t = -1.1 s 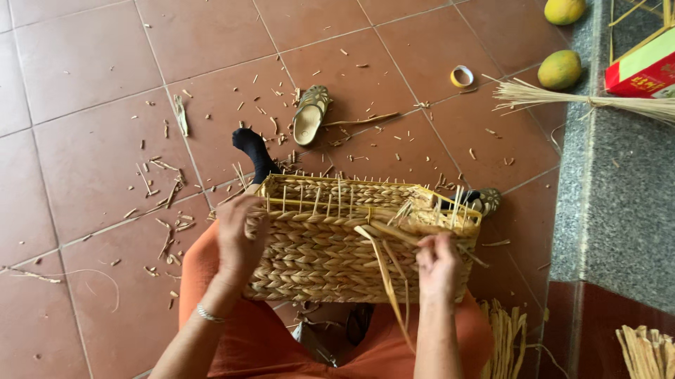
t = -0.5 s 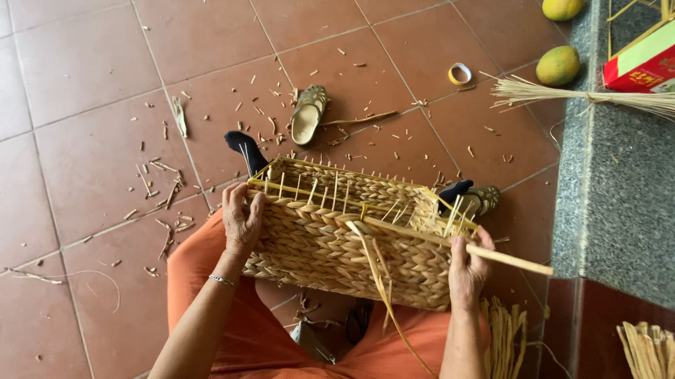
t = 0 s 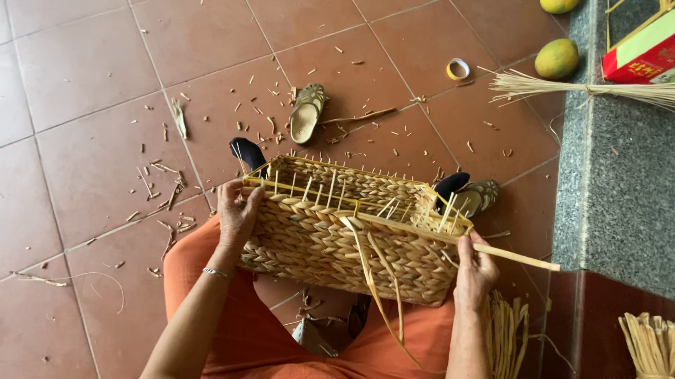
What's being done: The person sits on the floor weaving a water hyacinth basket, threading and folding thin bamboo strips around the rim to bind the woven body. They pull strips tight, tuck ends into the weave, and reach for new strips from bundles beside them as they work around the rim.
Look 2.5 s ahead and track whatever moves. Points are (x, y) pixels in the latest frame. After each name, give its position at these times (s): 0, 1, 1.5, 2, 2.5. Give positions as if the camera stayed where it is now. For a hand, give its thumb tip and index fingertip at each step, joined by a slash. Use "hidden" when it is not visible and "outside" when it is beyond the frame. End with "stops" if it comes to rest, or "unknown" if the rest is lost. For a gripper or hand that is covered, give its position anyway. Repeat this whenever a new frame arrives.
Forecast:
long flat water hyacinth strip: (470, 245) (463, 276) (464, 278) (410, 258) (403, 270)
left hand: (262, 189)/(245, 182) (364, 218)/(370, 217) (362, 238)/(372, 220) (372, 220)/(372, 211) (368, 209)/(365, 204)
right hand: (465, 241)/(469, 233) (393, 238)/(394, 233) (389, 220)/(393, 216) (398, 223)/(407, 219) (397, 226)/(404, 230)

